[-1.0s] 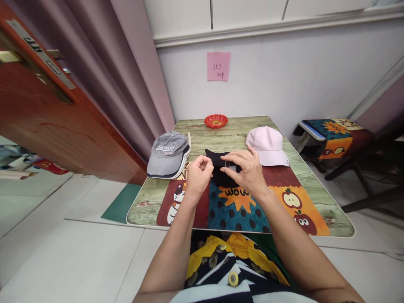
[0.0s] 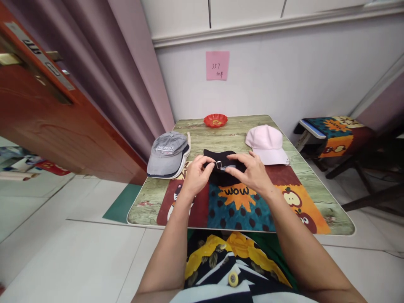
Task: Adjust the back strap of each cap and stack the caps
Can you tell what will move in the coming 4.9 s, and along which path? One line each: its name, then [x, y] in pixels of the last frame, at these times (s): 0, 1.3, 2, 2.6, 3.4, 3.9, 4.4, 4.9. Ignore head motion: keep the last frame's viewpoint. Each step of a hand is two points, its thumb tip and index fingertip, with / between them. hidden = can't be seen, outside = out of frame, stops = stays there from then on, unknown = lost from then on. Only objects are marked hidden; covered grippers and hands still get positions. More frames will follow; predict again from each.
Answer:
black baseball cap: [222, 167] [217, 168] [214, 162] [228, 157] [262, 102] [266, 134] [267, 135] [266, 138]
left hand: [214, 164]/[216, 165] [181, 161]/[196, 162] [189, 157]/[194, 159] [212, 170]/[211, 170] [209, 166]/[212, 166] stops
right hand: [227, 167]/[227, 160] [249, 170]/[243, 152] [241, 156]/[242, 155] [247, 158]/[247, 161] [275, 134]/[277, 129] [280, 152]/[281, 148] [283, 152]/[286, 150] [283, 157]/[293, 157]

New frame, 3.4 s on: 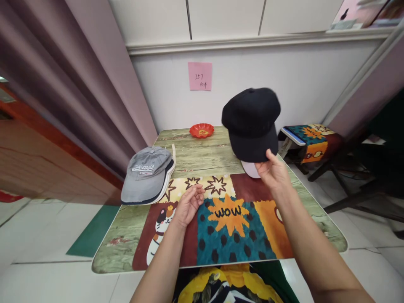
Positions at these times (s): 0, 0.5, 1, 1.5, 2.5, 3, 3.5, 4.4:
black baseball cap: [251, 123] [255, 150] [256, 151] [257, 154] stops
grey "Always" baseball cap: [146, 173] [146, 173] [146, 173] [146, 173] [146, 173] [146, 173] [154, 173] [179, 157]
left hand: [197, 188]/[201, 186] [198, 189]/[201, 187] [198, 190]/[200, 187] [198, 190]/[201, 187] [199, 192]/[201, 189] [196, 185]/[198, 187] [151, 160]/[151, 153] [171, 140]/[167, 139]
right hand: [265, 150]/[266, 144] [270, 165]/[270, 161] [273, 165]/[275, 163] [273, 170]/[282, 168] [248, 169]/[264, 158] [213, 169]/[214, 171] [211, 173]/[210, 174] [212, 171]/[207, 167]

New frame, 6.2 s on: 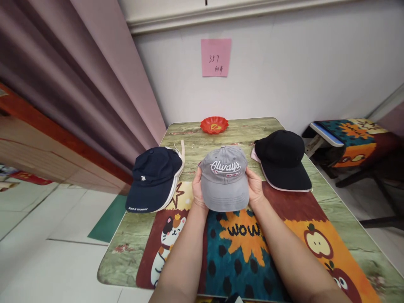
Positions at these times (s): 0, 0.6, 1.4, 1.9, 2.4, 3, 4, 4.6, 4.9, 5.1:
grey "Always" baseball cap: [224, 177] [221, 179] [225, 157] [224, 167] [221, 168] [219, 168] [221, 171] stops
left hand: [201, 167]/[215, 164] [203, 167]/[205, 160] [210, 169]/[212, 169] [203, 170]/[200, 176] [203, 173]/[207, 167] [219, 174]/[218, 175] [225, 173]/[223, 170] [225, 171]/[224, 166] [220, 168]/[215, 163] [222, 169]/[216, 163]
right hand: [243, 168]/[237, 166] [239, 172]/[239, 166] [246, 170]/[246, 164] [246, 167]/[249, 172] [243, 168]/[238, 163] [229, 175]/[228, 172] [227, 168]/[229, 171] [233, 163]/[231, 167] unknown

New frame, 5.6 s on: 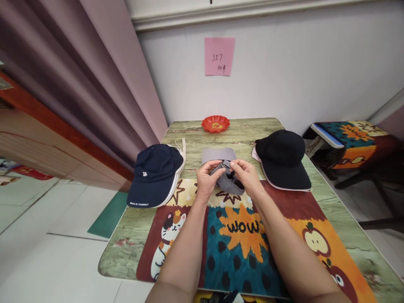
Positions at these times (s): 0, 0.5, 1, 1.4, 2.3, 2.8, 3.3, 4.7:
left hand: [226, 169]/[221, 163] [227, 171]/[223, 163] [227, 171]/[222, 164] [228, 174]/[225, 166] [229, 176]/[226, 170] [229, 176]/[229, 170] [230, 177]/[229, 172] [229, 174]/[227, 169]

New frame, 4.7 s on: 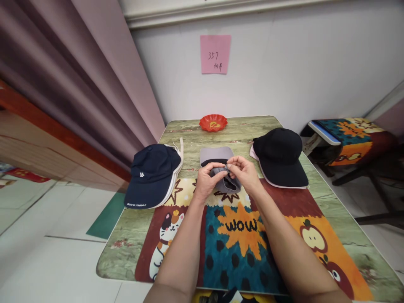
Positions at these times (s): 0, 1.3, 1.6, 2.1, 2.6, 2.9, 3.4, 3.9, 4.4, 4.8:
left hand: [227, 173]/[224, 168] [227, 173]/[224, 169] [229, 175]/[226, 169] [228, 174]/[225, 169] [227, 173]/[221, 171] [228, 173]/[224, 174] [225, 172]/[223, 174] [222, 173]/[221, 174] stops
right hand: [226, 166]/[228, 164] [227, 169]/[227, 170] [228, 168]/[229, 164] [227, 169]/[228, 169] [227, 171]/[228, 171] [227, 171]/[227, 167] [226, 171]/[226, 167] stops

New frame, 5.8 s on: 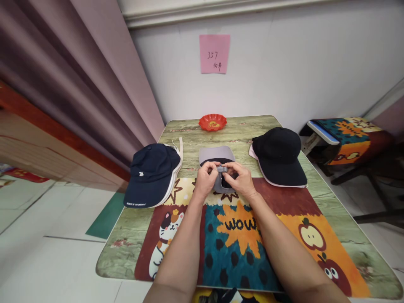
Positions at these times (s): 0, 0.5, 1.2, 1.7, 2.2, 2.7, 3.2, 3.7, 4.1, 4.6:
left hand: [218, 169]/[216, 171] [213, 167]/[212, 170] [217, 168]/[215, 165] [224, 174]/[222, 168] [226, 175]/[223, 170] [225, 174]/[220, 169] [223, 174]/[218, 173] [221, 172]/[218, 176] [219, 172]/[215, 176] [218, 170]/[216, 175]

